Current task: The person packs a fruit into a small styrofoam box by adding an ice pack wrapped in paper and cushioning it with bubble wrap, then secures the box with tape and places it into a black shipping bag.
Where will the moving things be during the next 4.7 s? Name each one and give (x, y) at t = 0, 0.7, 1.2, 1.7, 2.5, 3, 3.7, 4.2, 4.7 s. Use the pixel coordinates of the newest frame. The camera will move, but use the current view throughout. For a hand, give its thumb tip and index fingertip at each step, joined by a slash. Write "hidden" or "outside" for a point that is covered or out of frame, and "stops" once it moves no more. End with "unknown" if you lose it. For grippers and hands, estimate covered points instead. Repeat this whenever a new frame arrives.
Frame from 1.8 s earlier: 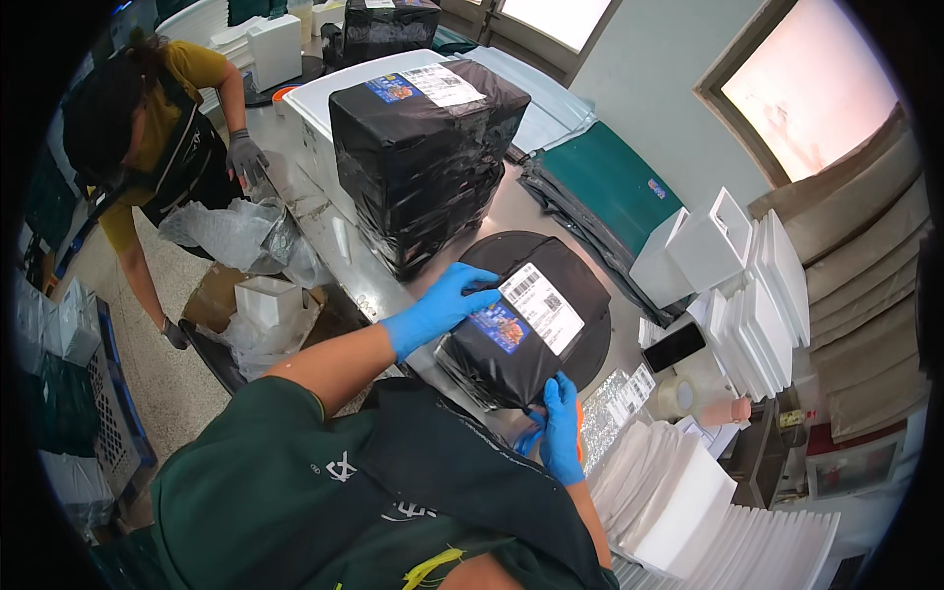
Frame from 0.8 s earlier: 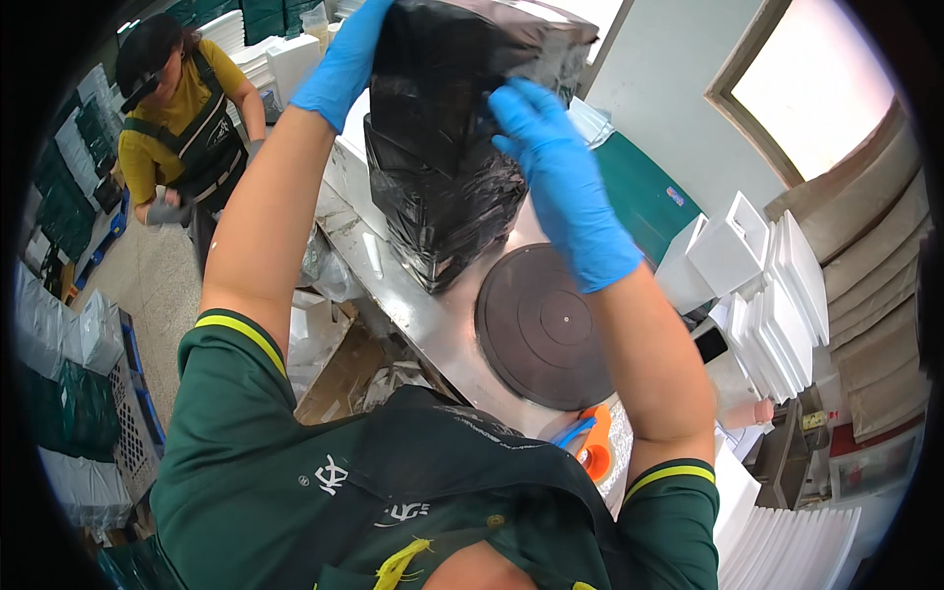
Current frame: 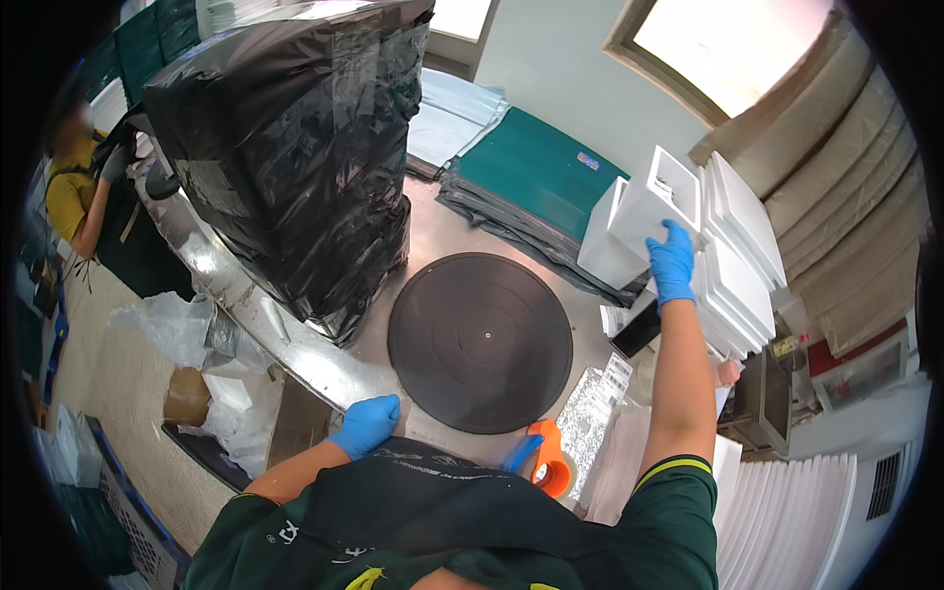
small white styrofoam box: (658, 204) (650, 231) (488, 370) (490, 394) (479, 394) stops
fruit in foam net: hidden hidden (471, 363) (456, 388) (478, 402) stops
white shipping label: (664, 189) (658, 212) (488, 388) (481, 401) (521, 349) (559, 344) hidden hidden hidden
left hand: (405, 416)/(388, 415) (412, 409)/(398, 415) (377, 350)/(373, 340) (446, 411)/(436, 388) (452, 397)/(435, 387) (383, 375)/(380, 366) (204, 192)/(209, 198) (281, 158)/(272, 160) (335, 198)/(328, 192)
right hand: (649, 239)/(664, 220) (650, 256)/(658, 231) (549, 439)/(541, 431) (512, 407)/(517, 385) (546, 375)/(546, 378) (577, 378)/(576, 377) (591, 382)/(610, 361) (571, 388)/(589, 368) (576, 391)/(597, 372)

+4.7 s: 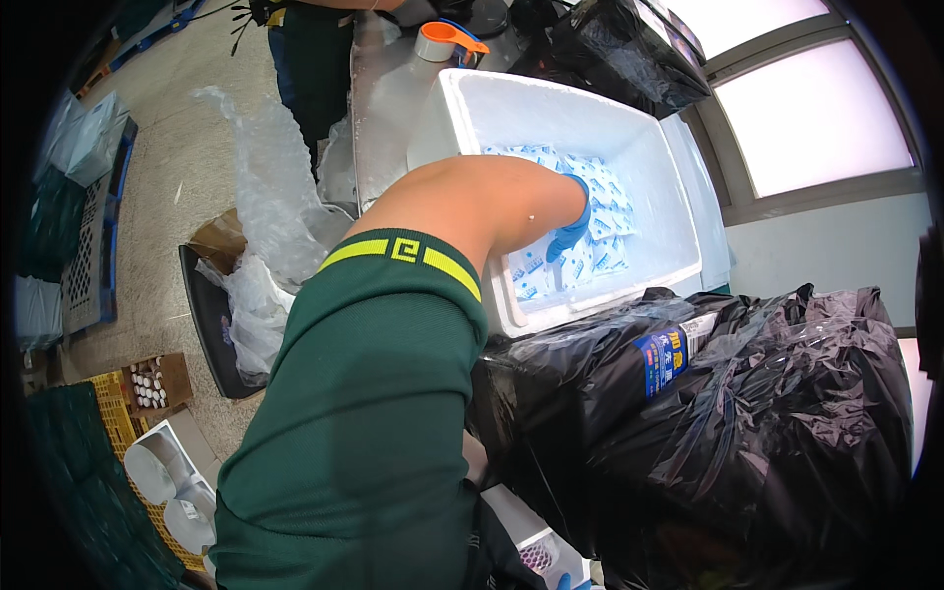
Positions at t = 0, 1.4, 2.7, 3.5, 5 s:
blue-and-white ice pack: (602, 214) hidden outside outside outside
right hand: (569, 559)/(590, 555) (596, 582)/(616, 575) outside outside outside

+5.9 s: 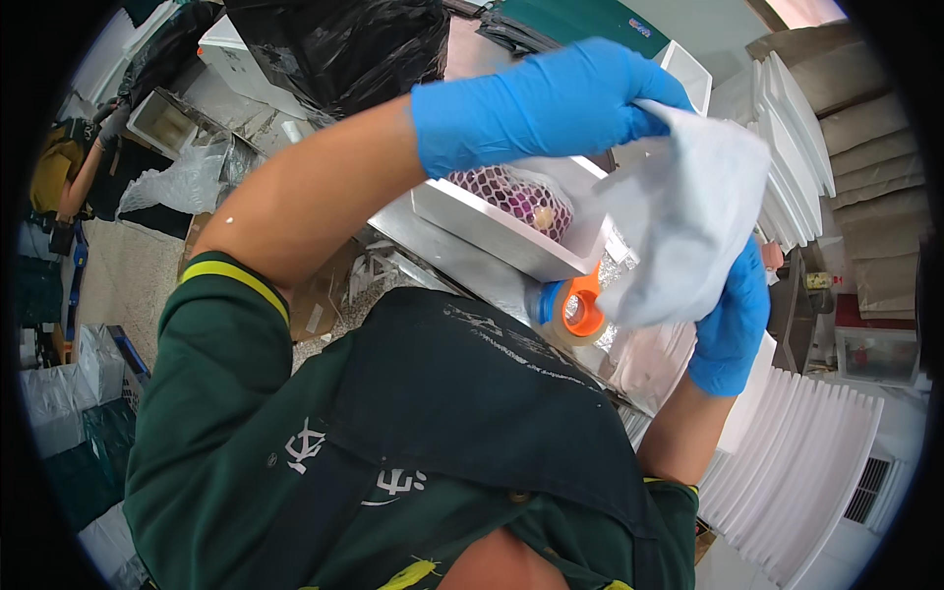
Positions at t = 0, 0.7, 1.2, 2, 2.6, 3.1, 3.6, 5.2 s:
small white styrofoam box: (509, 214) (509, 214) (509, 214) (516, 200) (526, 203) (529, 202) (509, 197) (506, 199)
blue-and-white ice pack: (690, 214) (498, 176) (494, 183) (526, 186) (544, 193) (543, 196) (526, 183) hidden
white wrapping paper sheet: (686, 218) (496, 174) (492, 181) (522, 185) (540, 191) (539, 194) (520, 181) hidden
bubble wrap sheet: (174, 184) (174, 184) (174, 184) (174, 184) (174, 184) (182, 200) (153, 203) (447, 69)
long bubble wrap sheet: hidden hidden hidden (265, 175) (265, 175) (254, 173) (231, 168) (248, 159)
left hand: (660, 134)/(685, 113) (485, 140)/(486, 106) (491, 158)/(495, 126) (194, 231)/(209, 237) (226, 135)/(236, 148) (187, 210)/(181, 206) (194, 195)/(189, 187) (346, 177)/(344, 178)
right hand: (734, 256)/(714, 209) (508, 158)/(500, 133) (510, 165)/(500, 146) (571, 233)/(569, 221) (577, 227)/(574, 228) (577, 227)/(574, 228) (563, 193)/(563, 182) (451, 228)/(471, 226)

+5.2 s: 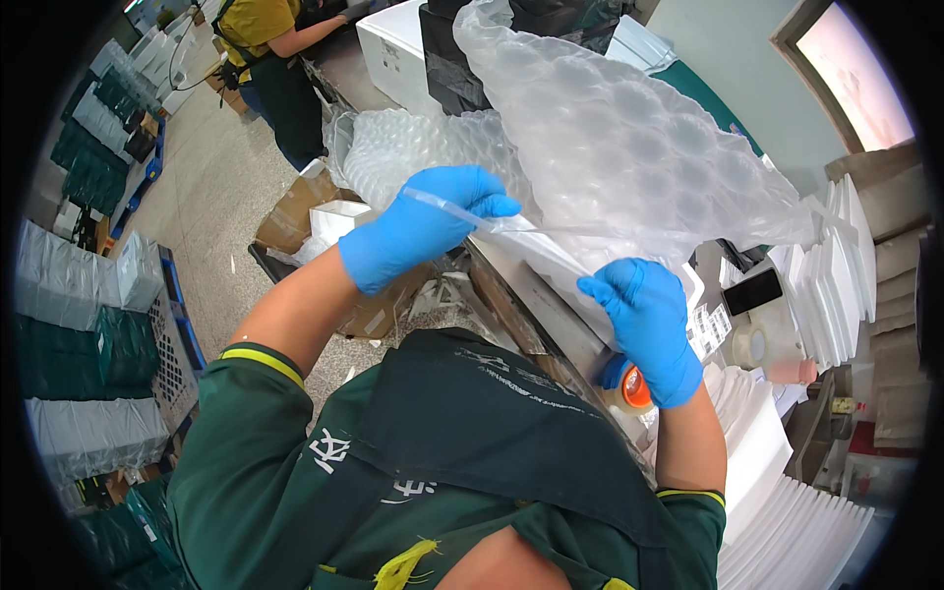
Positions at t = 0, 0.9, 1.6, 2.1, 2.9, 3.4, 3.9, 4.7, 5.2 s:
bubble wrap sheet: (619, 155) (601, 145) (628, 164) (749, 139) (751, 271) (754, 259) (743, 264) (737, 238) (765, 229)
long bubble wrap sheet: (413, 155) (418, 178) (423, 173) (410, 152) (306, 228) (371, 257) stops
left hand: (502, 209)/(497, 208) (517, 203)/(512, 206) (373, 111)/(380, 117) (569, 166)/(577, 135) (400, 288)/(410, 272) (407, 175)/(427, 147) (454, 151)/(483, 126) (434, 215)/(441, 207) (405, 190)/(429, 173)
right hand: (586, 282)/(598, 285) (618, 230)/(629, 243) (695, 278)/(692, 277) (808, 248)/(799, 223) (833, 314)/(830, 295) (842, 304)/(837, 283) (835, 329)/(831, 307) (824, 296)/(817, 272) (843, 293)/(834, 264)

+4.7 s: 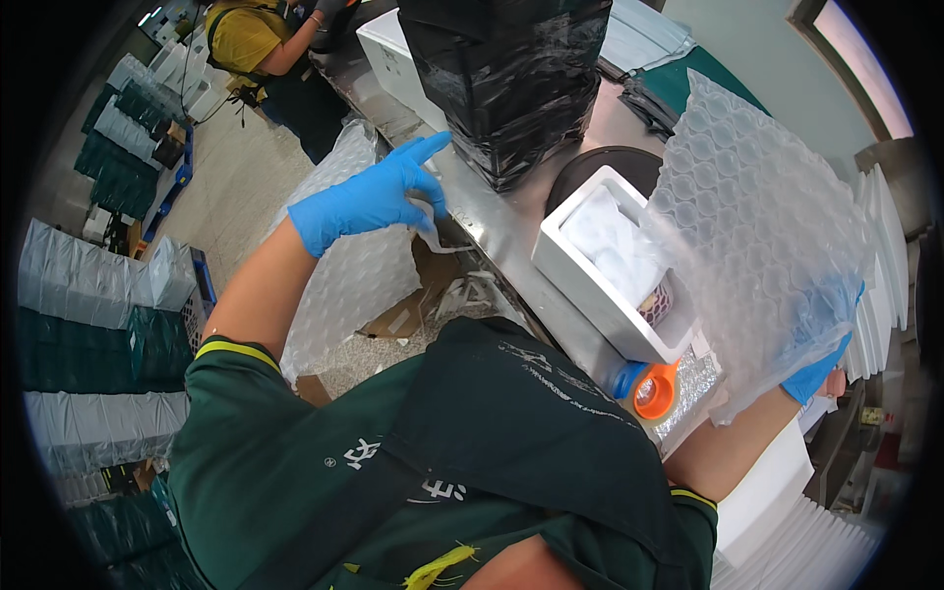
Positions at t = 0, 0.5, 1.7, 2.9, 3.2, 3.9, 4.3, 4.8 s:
bubble wrap sheet: (755, 236) (784, 225) (629, 287) (658, 258) (646, 250) (638, 248) (640, 250) (632, 250)
left hand: (426, 220)/(433, 212) (399, 196)/(423, 178) (583, 194)/(603, 191) (644, 271)/(665, 249) (613, 285)/(637, 259) (601, 302)/(619, 273) (598, 298)/(609, 270) (548, 281)/(553, 253)
right hand: (853, 304)/(846, 276) (873, 303)/(864, 268) (702, 334)/(710, 306) (661, 272)/(666, 255) stops

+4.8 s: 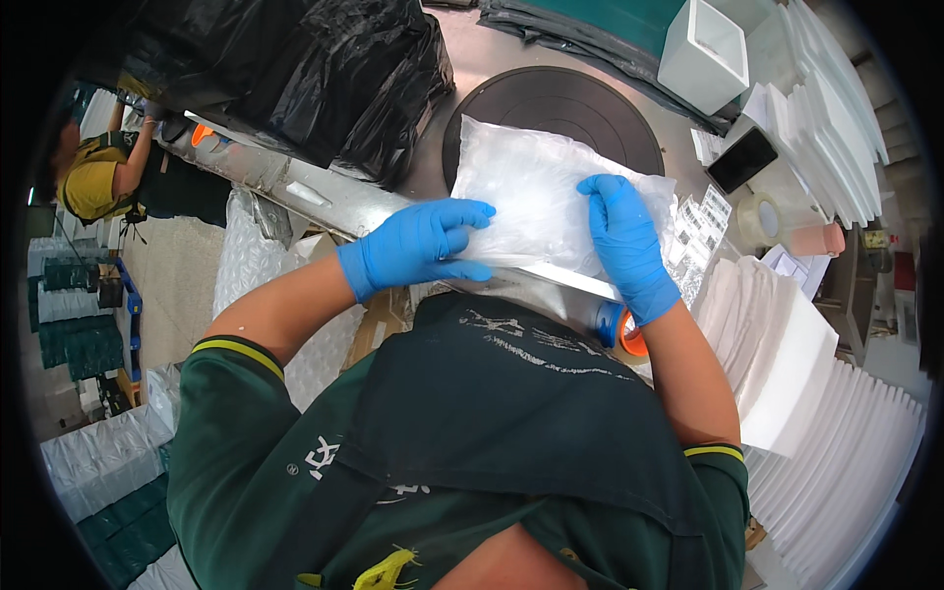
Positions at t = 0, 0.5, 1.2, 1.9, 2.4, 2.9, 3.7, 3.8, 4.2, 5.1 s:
small white styrofoam box: (549, 229) (549, 229) (579, 206) (587, 209) (580, 209) (580, 210) (564, 238) stops
bubble wrap sheet: (549, 199) (560, 195) (569, 205) (578, 219) (583, 222) (587, 218) hidden hidden hidden hidden
white styrofoam lid: (838, 150) (838, 150) (838, 150) (838, 150) (844, 145) (843, 89) (533, 221) (523, 209) (545, 187) (546, 200)
left hand: (472, 275)/(462, 246) (562, 252)/(585, 192) (561, 247)/(576, 184) (547, 262)/(574, 203) (548, 261)/(571, 204) (549, 255)/(578, 198) (541, 229)/(563, 177) (536, 232)/(556, 184) (485, 112)/(489, 94) (666, 195)/(652, 145)
right hand: (597, 198)/(586, 190) (620, 211)/(610, 191) (579, 219)/(592, 186) (613, 232)/(621, 203) (823, 147)/(839, 128) (853, 139)/(859, 114) (643, 235)/(679, 221) (638, 226)/(675, 210) (644, 207)/(674, 199) (661, 215)/(679, 191)

